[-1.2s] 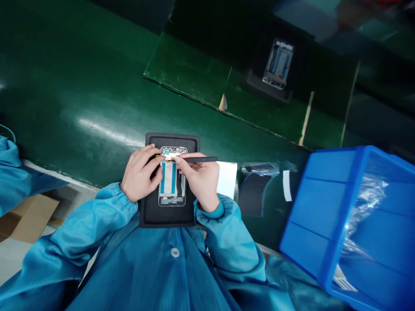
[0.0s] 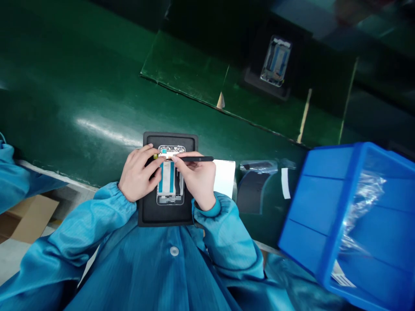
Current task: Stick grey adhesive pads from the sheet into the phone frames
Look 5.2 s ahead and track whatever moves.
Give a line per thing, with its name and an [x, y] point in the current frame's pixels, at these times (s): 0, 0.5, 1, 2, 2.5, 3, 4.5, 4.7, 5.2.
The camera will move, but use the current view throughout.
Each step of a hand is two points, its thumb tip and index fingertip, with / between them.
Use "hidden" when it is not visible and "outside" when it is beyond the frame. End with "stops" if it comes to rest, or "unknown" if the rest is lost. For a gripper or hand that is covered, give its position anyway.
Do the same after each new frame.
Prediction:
black tweezers: [191, 159] [210, 165] [221, 199] [231, 216] [255, 224] [264, 220] [260, 189] [235, 178] [231, 176]
black tray with phone frame: [169, 180] [169, 180] [168, 179] [126, 137] [126, 137] [126, 137] hidden hidden hidden
black tray with phone frame: [275, 61] [275, 61] [275, 61] [275, 61] [252, 61] [195, 99] [173, 172] stops
left hand: [158, 168]/[165, 158] [161, 175]/[172, 162] [141, 167]/[136, 157] [247, 97]/[254, 77] [233, 78]/[231, 72] [171, 71]/[166, 52] [212, 163]/[216, 159] [201, 167]/[208, 166] [202, 169]/[208, 165]
right hand: [173, 157]/[176, 156] [190, 160]/[193, 158] [203, 194]/[204, 190] [218, 214]/[213, 209] [246, 222]/[235, 213] [252, 214]/[246, 207] [240, 185]/[238, 180] [221, 175]/[220, 172] [217, 173]/[216, 169]

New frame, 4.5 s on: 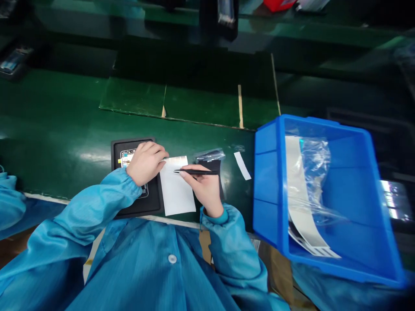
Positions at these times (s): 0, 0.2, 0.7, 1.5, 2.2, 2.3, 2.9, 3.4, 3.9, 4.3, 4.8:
black tweezers: [197, 172] [182, 169] [181, 168] [185, 170] [169, 182] [168, 181] [151, 161] [147, 159] stops
small grey adhesive pad: hidden hidden hidden hidden [144, 182] [143, 182] [131, 163] stops
left hand: [164, 161]/[168, 157] [158, 167]/[165, 165] [159, 168]/[166, 164] [159, 167]/[166, 164] [143, 180]/[141, 183] [142, 180]/[141, 183] [122, 171]/[125, 166] stops
right hand: [181, 172]/[182, 169] [170, 168]/[170, 167] [170, 168]/[171, 165] [172, 170]/[174, 167] [153, 183]/[156, 178] [151, 182]/[154, 178] [136, 163]/[142, 161] [133, 162]/[137, 161] stops

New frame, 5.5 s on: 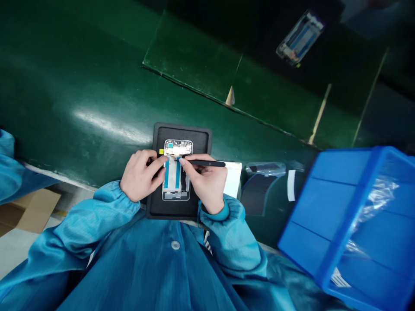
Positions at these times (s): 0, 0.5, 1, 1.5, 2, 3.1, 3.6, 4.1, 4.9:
black tweezers: [202, 162] [209, 169] [208, 189] [207, 191] [238, 217] hidden hidden [273, 234] [246, 168]
black tray with phone frame: [178, 172] [178, 172] [178, 172] [178, 172] [150, 162] hidden hidden [170, 173] hidden
black tray with phone frame: [300, 39] [300, 39] [300, 39] [300, 39] [300, 39] [323, 28] hidden hidden [172, 168]
left hand: [163, 168]/[167, 158] [167, 170]/[173, 159] [160, 175]/[168, 162] [164, 170]/[172, 158] [126, 150]/[121, 143] [317, 31]/[296, 45] unknown
right hand: [182, 160]/[185, 159] [188, 164]/[192, 161] [190, 183]/[193, 180] [190, 185]/[192, 181] [220, 211]/[220, 207] unknown

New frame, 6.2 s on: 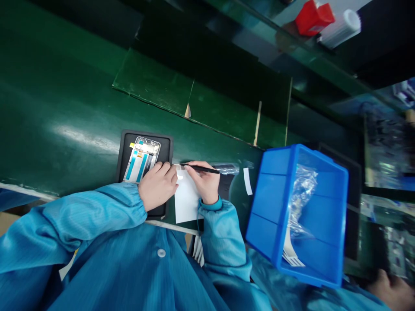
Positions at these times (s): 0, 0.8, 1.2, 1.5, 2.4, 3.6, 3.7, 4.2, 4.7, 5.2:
black tweezers: [200, 168] [212, 180] [201, 185] [191, 187] [167, 160] [166, 161] [166, 161] [165, 161] [177, 174] [212, 197]
small grey adhesive pad: [178, 167] [179, 178] [168, 185] [162, 185] [143, 160] [144, 160] [144, 160] [144, 160] hidden hidden
left hand: [178, 183]/[175, 172] [178, 178]/[177, 177] [164, 182]/[164, 184] [159, 182]/[159, 184] [140, 179]/[138, 169] [134, 172]/[135, 161] [134, 172]/[135, 161] [138, 176]/[142, 160] [138, 177]/[146, 163] [134, 182]/[141, 167]
right hand: [186, 167]/[188, 165] [193, 178]/[197, 175] [182, 183]/[185, 180] [171, 186]/[176, 183] [149, 159]/[153, 159] [148, 160]/[152, 160] [149, 160]/[152, 160] [148, 160]/[152, 159] [160, 170]/[165, 169] [194, 191]/[200, 189]

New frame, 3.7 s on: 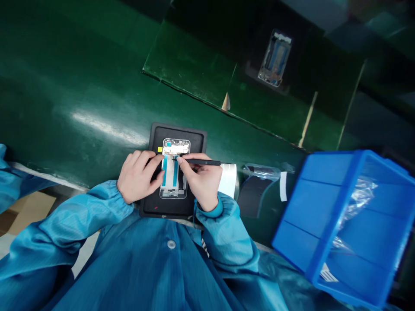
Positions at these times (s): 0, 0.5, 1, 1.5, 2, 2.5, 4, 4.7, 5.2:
black tweezers: [199, 162] [198, 161] [213, 177] [252, 206] [309, 223] [325, 217] [273, 188] [199, 149] [198, 150]
black tray with phone frame: [174, 171] [174, 171] [174, 171] [174, 171] [174, 171] [174, 171] [179, 179] [174, 172] [174, 172]
left hand: [162, 170]/[163, 157] [166, 174]/[171, 157] [166, 175]/[175, 160] [162, 180]/[169, 164] [258, 182]/[272, 166] [277, 183]/[279, 179] [197, 146]/[200, 136] [161, 161]/[168, 151] [161, 161]/[168, 150]
right hand: [179, 158]/[183, 158] [179, 158]/[182, 157] [193, 171]/[197, 170] [229, 196]/[235, 194] [289, 209]/[293, 207] [309, 204]/[313, 203] [254, 181]/[255, 180] [180, 149]/[183, 149] [178, 150]/[181, 150]

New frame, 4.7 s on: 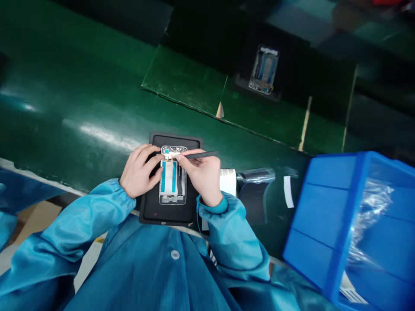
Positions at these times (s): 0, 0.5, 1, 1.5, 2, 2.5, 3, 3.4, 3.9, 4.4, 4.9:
black tweezers: [195, 155] [194, 156] [194, 157] [193, 157] [192, 157] [193, 159] [225, 173] [232, 197] [240, 211] [254, 244] [268, 247]
black tray with phone frame: [172, 178] [172, 178] [172, 178] [172, 178] [172, 178] [172, 178] [172, 178] [169, 179] [87, 135] [87, 135] hidden
black tray with phone frame: [263, 70] [263, 70] [263, 70] [263, 70] [263, 70] [263, 70] [263, 70] [263, 70] [263, 70] [263, 70] [278, 52]
left hand: [160, 168]/[166, 158] [160, 168]/[166, 157] [160, 168]/[166, 158] [160, 168]/[166, 158] [161, 168]/[167, 157] [160, 169]/[169, 159] [162, 172]/[170, 160] [143, 163]/[137, 166] [159, 101]/[155, 89] [241, 86]/[238, 71] [241, 86]/[242, 67]
right hand: [176, 155]/[180, 156] [175, 156]/[179, 157] [175, 156]/[178, 157] [176, 156]/[178, 157] [176, 157]/[178, 157] [176, 157]/[178, 157] [202, 166]/[206, 164] [213, 190]/[216, 187] [228, 202]/[227, 198] [245, 239]/[235, 230] [261, 245]/[248, 233]

